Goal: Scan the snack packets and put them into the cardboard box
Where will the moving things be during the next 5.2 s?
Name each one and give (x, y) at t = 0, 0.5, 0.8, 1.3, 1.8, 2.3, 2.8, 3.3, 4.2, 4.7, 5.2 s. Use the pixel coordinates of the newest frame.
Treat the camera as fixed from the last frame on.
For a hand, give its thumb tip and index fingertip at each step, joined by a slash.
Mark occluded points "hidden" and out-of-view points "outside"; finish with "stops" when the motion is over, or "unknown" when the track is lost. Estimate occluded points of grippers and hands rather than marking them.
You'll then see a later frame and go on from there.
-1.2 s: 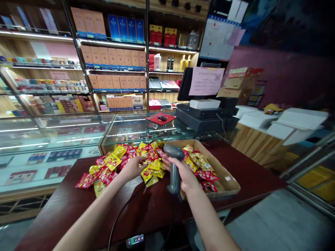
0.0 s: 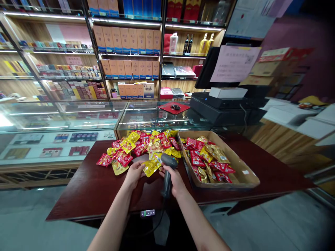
handheld barcode scanner: (168, 172) (163, 171) (162, 165) (156, 168) (153, 163) (154, 165) (168, 154) (218, 154) (180, 161) (176, 166) (161, 168)
small yellow snack packet: (152, 166) (151, 163) (151, 153) (151, 140) (149, 138) (149, 138) (154, 142) (199, 144) (232, 172) stops
small yellow snack packet: hidden hidden hidden hidden hidden hidden hidden (183, 160) (183, 160) (158, 152) (147, 160)
left hand: (147, 164)/(147, 163) (146, 155)/(147, 154) (150, 152)/(150, 152) (149, 140)/(147, 139) (148, 136)/(145, 135) (149, 137)/(146, 136) (154, 143)/(153, 142) (202, 148)/(201, 145) (168, 161)/(169, 154) (153, 155)/(155, 153) (147, 153)/(146, 155)
right hand: (164, 165)/(163, 164) (159, 165)/(158, 163) (158, 160)/(158, 158) (147, 162)/(148, 168) (145, 158)/(146, 166) (144, 159)/(147, 166) (160, 150)/(161, 148) (212, 145)/(210, 145) (175, 154)/(174, 152) (171, 158)/(172, 159) (154, 162)/(156, 162)

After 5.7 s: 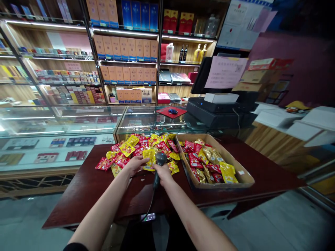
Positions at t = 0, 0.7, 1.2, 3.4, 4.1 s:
handheld barcode scanner: (159, 167) (150, 179) (152, 177) hidden (189, 152)
small yellow snack packet: (150, 156) (147, 151) (148, 151) (206, 139) (203, 143)
left hand: (149, 156)/(150, 158) (150, 154)/(147, 153) (150, 154)/(147, 153) (206, 138)/(202, 135) (176, 148)/(175, 145)
right hand: (151, 163)/(155, 162) (143, 176)/(145, 178) (144, 174)/(146, 177) unknown

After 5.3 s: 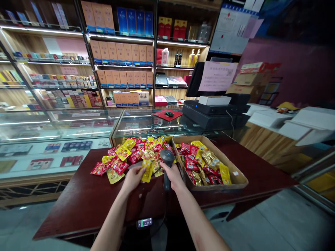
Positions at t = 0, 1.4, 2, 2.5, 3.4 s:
handheld barcode scanner: (167, 166) (153, 179) (150, 174) stops
right hand: (160, 162)/(160, 161) (144, 176)/(147, 177) (143, 172)/(143, 176) (140, 174)/(141, 176) (141, 170)/(141, 173)

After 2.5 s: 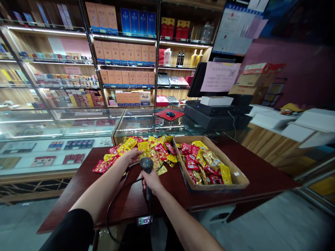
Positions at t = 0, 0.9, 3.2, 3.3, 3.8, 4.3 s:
handheld barcode scanner: (147, 174) (148, 172) hidden (160, 161) (159, 163) (162, 160)
small yellow snack packet: (143, 147) (144, 147) (186, 147) stops
gold foil snack packet: hidden hidden (154, 160) (153, 159) (147, 163) (150, 162)
left hand: (145, 152)/(143, 150) (145, 152)/(144, 150) (152, 165)/(153, 153) (152, 165)/(153, 153) (144, 158)/(144, 159) (152, 166)/(150, 161)

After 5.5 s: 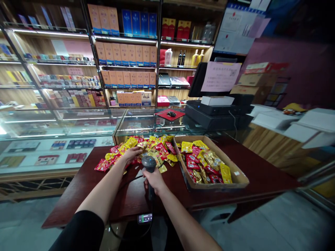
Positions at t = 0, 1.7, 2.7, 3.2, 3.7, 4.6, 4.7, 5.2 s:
handheld barcode scanner: (150, 172) (166, 153) (200, 152) (168, 157) (166, 158) (162, 162) (163, 159) (160, 154)
large yellow-gold snack packet: (162, 167) (162, 167) (162, 167) (158, 160) (154, 159) (151, 154) (151, 155) (148, 157)
right hand: (143, 173)/(144, 174) (160, 150)/(160, 149) (194, 147)/(194, 147) (161, 154)/(162, 153) unknown

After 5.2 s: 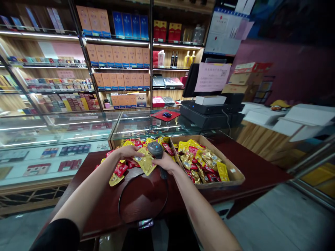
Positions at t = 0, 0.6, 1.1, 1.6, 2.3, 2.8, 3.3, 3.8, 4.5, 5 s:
handheld barcode scanner: (158, 156) (157, 162) (145, 175) (145, 175) (145, 176) (164, 156) (206, 147) (219, 148) (156, 165) (151, 166)
large yellow-gold snack packet: (145, 161) (144, 150) (148, 153) (147, 152) (147, 153) (150, 156) (187, 144) (198, 153) (214, 168) (214, 168)
left hand: (142, 158)/(144, 155) (142, 149)/(140, 148) (145, 150)/(141, 149) (144, 149)/(144, 148) (144, 150)/(142, 149) (148, 150)/(146, 149) (187, 139)/(184, 139) (195, 138)/(191, 137) (138, 163)/(138, 157) (138, 170)/(139, 161)
right hand: (151, 161)/(151, 153) (147, 160)/(150, 160) (135, 172)/(138, 174) (135, 172)/(138, 173) (134, 172)/(137, 174) (156, 153)/(156, 152) (202, 140)/(202, 140) (211, 141)/(211, 142) (150, 159)/(151, 160) (144, 159)/(147, 161)

